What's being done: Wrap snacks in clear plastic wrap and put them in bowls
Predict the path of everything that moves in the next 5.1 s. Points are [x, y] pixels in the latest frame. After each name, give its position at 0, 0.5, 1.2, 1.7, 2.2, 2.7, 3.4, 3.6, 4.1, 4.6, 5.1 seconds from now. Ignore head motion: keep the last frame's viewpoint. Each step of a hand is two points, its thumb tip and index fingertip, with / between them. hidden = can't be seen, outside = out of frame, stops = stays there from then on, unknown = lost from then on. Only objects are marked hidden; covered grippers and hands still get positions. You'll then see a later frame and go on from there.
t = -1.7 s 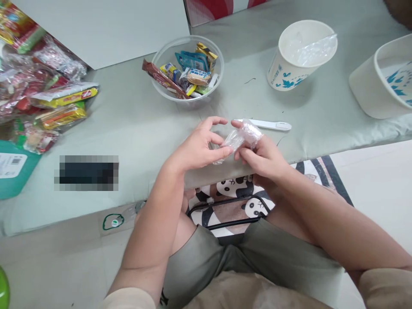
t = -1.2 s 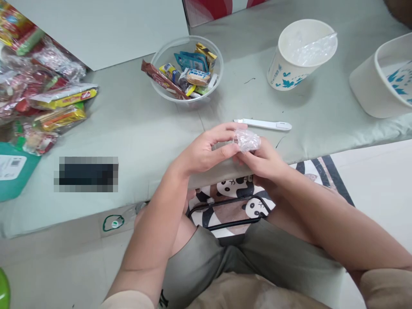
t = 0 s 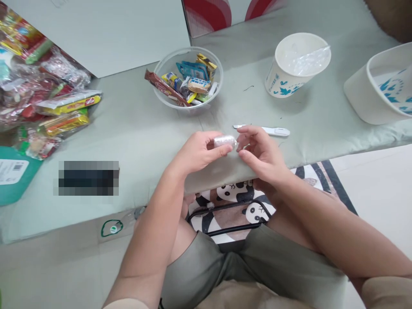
small folded wad of clear plastic wrap: [225, 142] [237, 134] [351, 22] [294, 58] hidden hidden hidden hidden hidden hidden [298, 45]
yellow and white snack packets: [71, 101] [71, 101] [71, 101] [71, 101] [71, 101] [71, 101] [73, 107] [68, 105] [51, 76] [164, 142] [213, 138]
sheet of clear plastic wrap: [68, 100] [68, 100] [68, 100] [68, 100] [68, 100] [68, 100] [72, 107] [67, 105] [47, 75] [164, 143] [213, 138]
left hand: [238, 148]/[225, 154] [243, 145]/[237, 137] [249, 126]/[244, 128] [240, 119]/[239, 124] [214, 107]/[216, 115] [38, 128]/[59, 134] outside/[35, 164] [3, 153]/[46, 159] outside/[38, 156] [155, 127]/[149, 100] [220, 175]/[214, 125]
right hand: [236, 150]/[235, 135] [240, 141]/[244, 138] [348, 39]/[347, 23] [298, 57]/[291, 66] [290, 48]/[287, 51] [103, 107]/[94, 106] [94, 111]/[82, 103] [88, 105]/[80, 100] [84, 104]/[92, 104] [182, 155]/[187, 142] [225, 139]/[225, 138]

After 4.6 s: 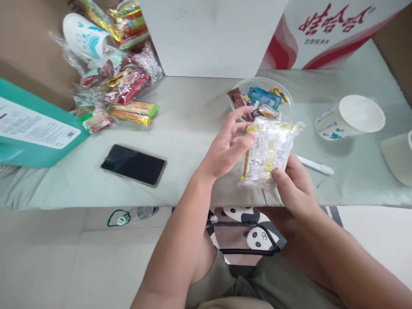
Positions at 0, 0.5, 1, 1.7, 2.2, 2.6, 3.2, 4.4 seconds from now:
yellow and white snack packets: [268, 153] [292, 158] [278, 157] [278, 158] [283, 156] [279, 151] [269, 148] [287, 176]
white utility knife: [313, 165] [313, 165] [313, 165] [313, 172] [310, 177] [306, 185] [295, 203] hidden
sheet of clear plastic wrap: [268, 153] [294, 158] [280, 160] [280, 161] [287, 158] [283, 154] [272, 150] [313, 161]
left hand: [258, 136]/[254, 113] [289, 193]/[289, 147] [280, 163]/[277, 151] [273, 164]/[273, 157] [280, 163]/[281, 159] [276, 156]/[276, 154] [264, 152]/[264, 148] [273, 173]/[283, 163]
right hand: [272, 167]/[265, 155] [295, 161]/[287, 159] [296, 162]/[286, 160] [307, 158]/[296, 165] [300, 164]/[292, 176] [293, 170]/[289, 190] [280, 194]/[283, 211] [331, 146]/[334, 152]

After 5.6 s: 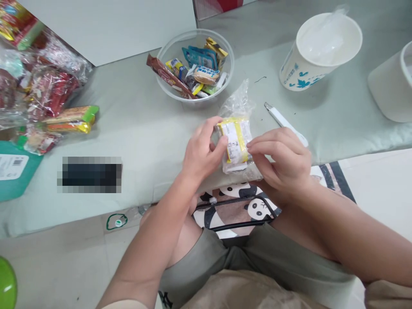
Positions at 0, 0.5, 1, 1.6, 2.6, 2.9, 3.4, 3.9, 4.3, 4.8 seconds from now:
yellow and white snack packets: [235, 142] [233, 143] [224, 151] [224, 151] [224, 151] [224, 151] [224, 151] [224, 151] [224, 151] [221, 146]
sheet of clear plastic wrap: [236, 129] [232, 131] [225, 144] [228, 148] [214, 146] [212, 144] [214, 143] [213, 144] stops
left hand: [223, 137]/[222, 122] [210, 144]/[213, 145] [176, 146]/[170, 157] [213, 147]/[212, 142] [169, 118]/[166, 134] [161, 116]/[157, 135] [215, 161]/[208, 162] [203, 182]/[198, 188] [195, 151]/[202, 148] [194, 151]/[197, 136]
right hand: [255, 147]/[247, 155] [247, 142]/[247, 127] [274, 134]/[269, 119] [250, 142]/[240, 134] [260, 125]/[254, 111] [261, 123]/[254, 109] [241, 181]/[239, 171] [256, 178]/[259, 184] [230, 154]/[228, 139] [228, 161]/[224, 132]

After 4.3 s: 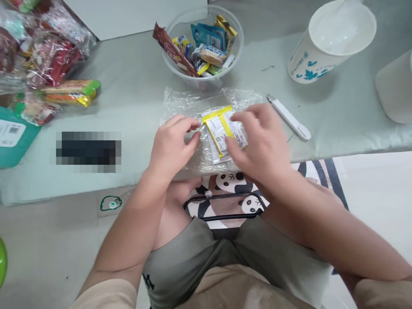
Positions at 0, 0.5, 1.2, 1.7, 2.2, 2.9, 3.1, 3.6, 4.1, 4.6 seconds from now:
yellow and white snack packets: [223, 134] [221, 130] [241, 120] [247, 108] [230, 46] [200, 41] [204, 35] stops
sheet of clear plastic wrap: [212, 129] [212, 132] [214, 135] [204, 130] [204, 130] [204, 130] [204, 130] [218, 137] [226, 148] [231, 160]
left hand: [194, 133]/[202, 131] [194, 135]/[198, 121] [195, 136]/[201, 129] [239, 115]/[236, 119] [223, 107]/[222, 117] [219, 110]/[213, 130] [210, 110]/[207, 128] [200, 131]/[199, 142] [197, 133]/[198, 130] [211, 126]/[196, 139]
right hand: [229, 136]/[229, 122] [226, 147]/[225, 118] [245, 133]/[239, 113] [253, 122]/[253, 100] [233, 89]/[236, 44] [203, 67]/[196, 34] [224, 62]/[218, 19] [245, 104]/[242, 103] [232, 126]/[228, 124] [239, 107]/[230, 105]

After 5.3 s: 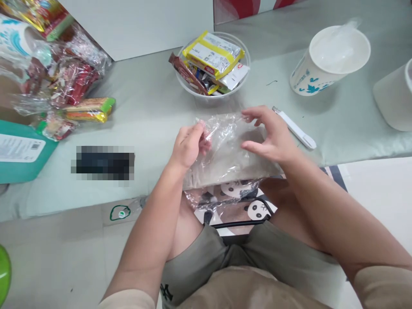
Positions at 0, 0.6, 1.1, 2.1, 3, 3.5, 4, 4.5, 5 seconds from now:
white utility knife: [295, 129] [295, 129] [295, 129] [295, 129] [295, 129] [295, 129] [287, 125] [287, 125] [299, 129]
sheet of clear plastic wrap: [225, 159] [216, 149] [220, 155] [236, 146] [234, 146] [234, 145] [242, 141] [237, 139] [234, 139]
left hand: [205, 118]/[209, 142] [157, 113]/[171, 125] [175, 122]/[178, 126] [200, 145]/[199, 148] [192, 147]/[188, 159] [208, 148]/[204, 139] [220, 157]/[225, 152] [220, 157]/[225, 152] [222, 152]/[225, 155]
right hand: [235, 145]/[238, 116] [266, 136]/[258, 116] [250, 153]/[255, 155] [271, 153]/[283, 127] [276, 139]/[277, 127] [272, 143]/[270, 126] [289, 131]/[287, 117] [284, 130]/[280, 122] [250, 156]/[240, 143]

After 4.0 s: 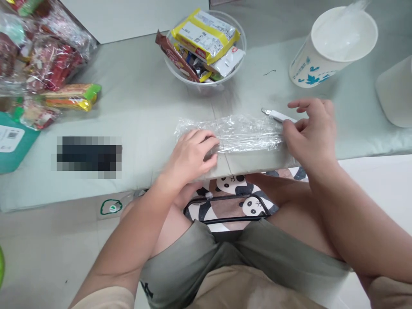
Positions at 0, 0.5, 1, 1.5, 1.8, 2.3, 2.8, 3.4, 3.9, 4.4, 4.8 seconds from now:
white utility knife: [283, 118] [283, 118] [294, 122] stops
sheet of clear plastic wrap: [235, 135] [231, 133] [227, 133] [223, 141] [224, 117] [232, 121] [239, 118] [227, 141] [239, 135] [236, 140] [233, 141]
left hand: [212, 152]/[218, 147] [212, 151]/[217, 146] [213, 146]/[217, 150] [207, 149]/[215, 144] [201, 132]/[208, 137] [217, 141]/[212, 115] [215, 142]/[220, 126] [217, 154]/[212, 142] [221, 137]/[216, 142] [232, 141]/[226, 129] [222, 136]/[223, 129]
right hand: [285, 125]/[284, 110] [280, 124]/[276, 115] [243, 150]/[234, 137] [240, 148]/[232, 137] [261, 137]/[268, 97] [250, 134]/[257, 103] [250, 151]/[239, 150] [240, 153]/[248, 150] [254, 136]/[249, 127] [236, 139]/[236, 131] [245, 136]/[242, 136]

